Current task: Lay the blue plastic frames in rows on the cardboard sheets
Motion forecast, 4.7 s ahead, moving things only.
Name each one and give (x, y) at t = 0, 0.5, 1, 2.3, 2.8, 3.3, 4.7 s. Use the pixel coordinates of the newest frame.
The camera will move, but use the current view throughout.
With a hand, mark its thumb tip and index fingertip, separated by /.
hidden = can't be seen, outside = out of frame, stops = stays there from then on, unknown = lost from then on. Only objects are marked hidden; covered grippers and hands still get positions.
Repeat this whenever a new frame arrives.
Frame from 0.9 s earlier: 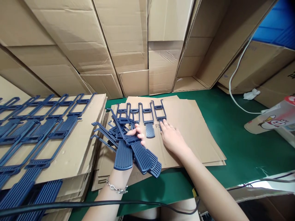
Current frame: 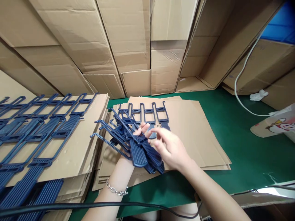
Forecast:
bunch of blue plastic frames: (131, 141) (130, 143) (129, 140) (131, 141) (130, 142) (129, 142) (128, 147)
blue plastic frame: hidden (152, 124) (180, 116) (175, 116) stops
blue plastic frame: hidden hidden hidden hidden (143, 127) (189, 101) (189, 116)
left hand: (141, 130)/(143, 124) (138, 130)/(144, 122) (137, 129)/(141, 120) (138, 127)/(142, 121) (137, 124)/(142, 120) (135, 125)/(137, 119) (135, 129)/(137, 124)
right hand: (153, 140)/(151, 130) (160, 135)/(157, 121) (181, 125)/(191, 112) (153, 135)/(151, 123) (152, 135)/(144, 136) (196, 111)/(189, 110) (191, 126)/(196, 126)

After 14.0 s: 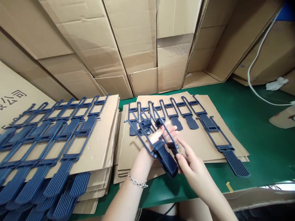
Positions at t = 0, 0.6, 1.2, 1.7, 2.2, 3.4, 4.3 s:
blue plastic frame: (168, 136) (203, 148) (206, 149) (205, 146) stops
left hand: (165, 127)/(171, 122) (157, 125)/(162, 124) (159, 127)/(162, 125) (159, 127)/(162, 125) (161, 128)/(163, 125) (165, 130)/(168, 125) (160, 128)/(162, 127)
right hand: (178, 154)/(177, 141) (205, 164)/(204, 168) (213, 166)/(208, 166) (217, 172)/(207, 165) (197, 197)/(199, 202) (200, 182)/(194, 184) (199, 177)/(190, 174)

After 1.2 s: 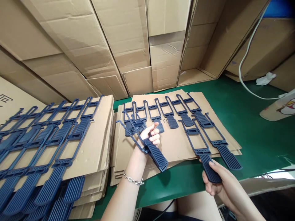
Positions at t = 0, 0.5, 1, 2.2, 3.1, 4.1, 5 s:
blue plastic frame: hidden hidden hidden (143, 144) (142, 145) (147, 151) (162, 154)
left hand: (154, 126)/(156, 124) (155, 127)/(157, 124) (156, 127)/(157, 125) (159, 130)/(162, 124) (155, 127)/(157, 126) (156, 130)/(158, 129) (139, 182)/(145, 174)
right hand: (207, 162)/(203, 162) (211, 167)/(203, 161) (193, 193)/(195, 198) (196, 179)/(190, 181) (194, 173)/(186, 171) (174, 187)/(174, 170) (173, 180)/(171, 188)

